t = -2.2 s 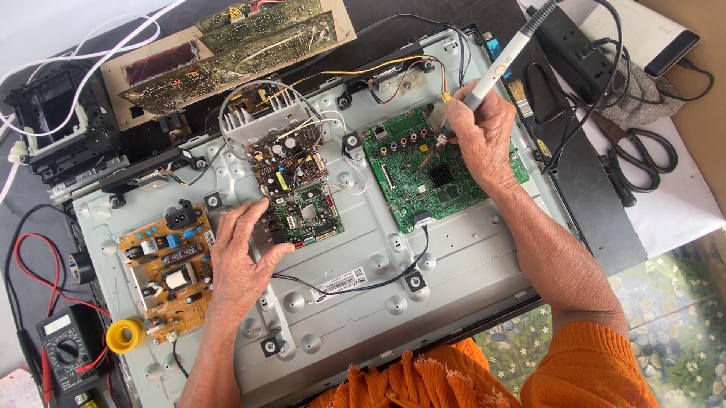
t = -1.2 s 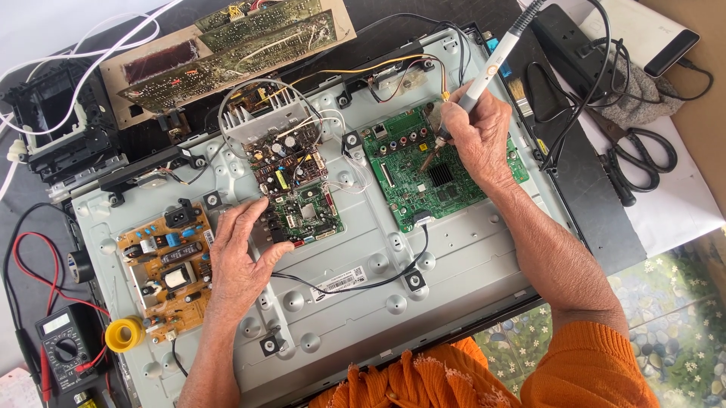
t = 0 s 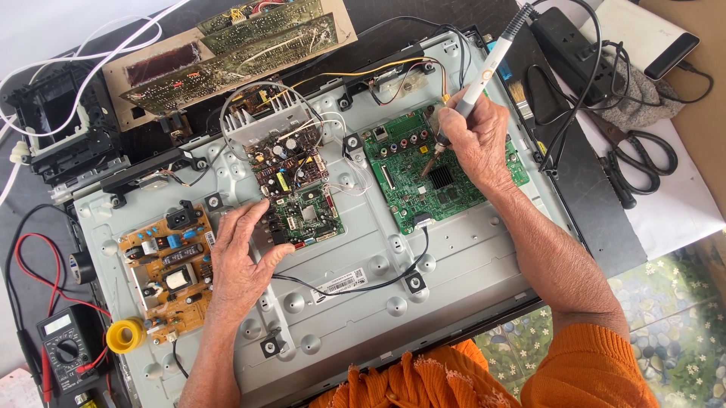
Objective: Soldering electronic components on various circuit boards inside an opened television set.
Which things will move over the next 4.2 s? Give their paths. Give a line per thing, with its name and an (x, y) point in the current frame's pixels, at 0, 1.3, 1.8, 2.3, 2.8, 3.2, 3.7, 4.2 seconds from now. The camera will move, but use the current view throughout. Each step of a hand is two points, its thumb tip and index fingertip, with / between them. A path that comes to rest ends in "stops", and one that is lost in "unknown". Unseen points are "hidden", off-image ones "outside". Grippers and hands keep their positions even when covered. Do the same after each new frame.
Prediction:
grey and white soldering iron: (475, 91) (481, 87) (481, 88) (488, 90) (491, 102) (490, 111) (496, 78) (501, 80)
right hand: (443, 111)/(445, 118) (442, 107)/(444, 113) (446, 104)/(448, 111) (450, 102)/(450, 109) (447, 112)/(447, 118) (444, 109)/(442, 131) (457, 93)/(453, 91) (453, 88)/(454, 85)

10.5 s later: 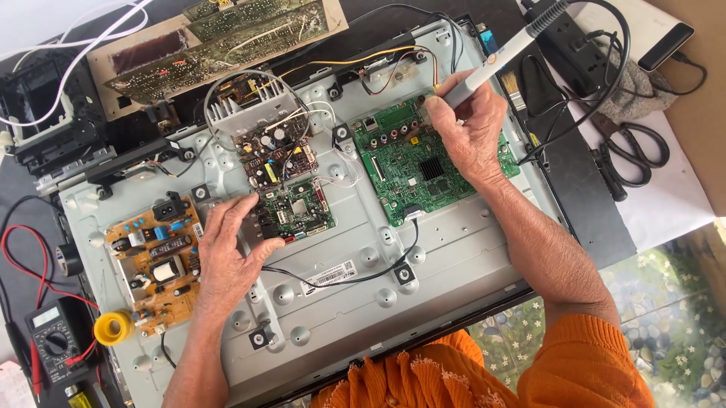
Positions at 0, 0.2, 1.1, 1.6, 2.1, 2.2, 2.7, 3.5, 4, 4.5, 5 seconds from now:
right hand: (433, 96)/(441, 96) (438, 93)/(446, 94) (434, 90)/(443, 90) (429, 102)/(436, 95) (431, 107)/(438, 93) (432, 100)/(440, 88) (440, 95)/(444, 86) (436, 95)/(447, 86) (440, 90)/(448, 88) (429, 104)/(445, 88) (422, 119)/(435, 100)

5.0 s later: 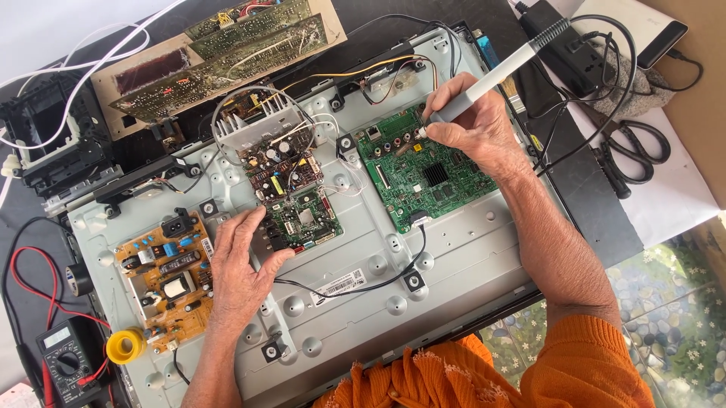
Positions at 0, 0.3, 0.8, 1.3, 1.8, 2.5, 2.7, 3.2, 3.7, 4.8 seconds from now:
grey and white soldering iron: (478, 91) (492, 80) (510, 74) (531, 64) (516, 70) (496, 93) (501, 87) (488, 106) (477, 110) (469, 117)
right hand: (425, 129)/(438, 109) (437, 111)/(449, 90) (448, 94)/(463, 73) (471, 79)/(475, 76) (457, 93)/(466, 92) (447, 107)/(458, 105) (448, 112)/(457, 104) (431, 141)/(438, 125) (429, 144)/(437, 134) (421, 150)/(431, 138)

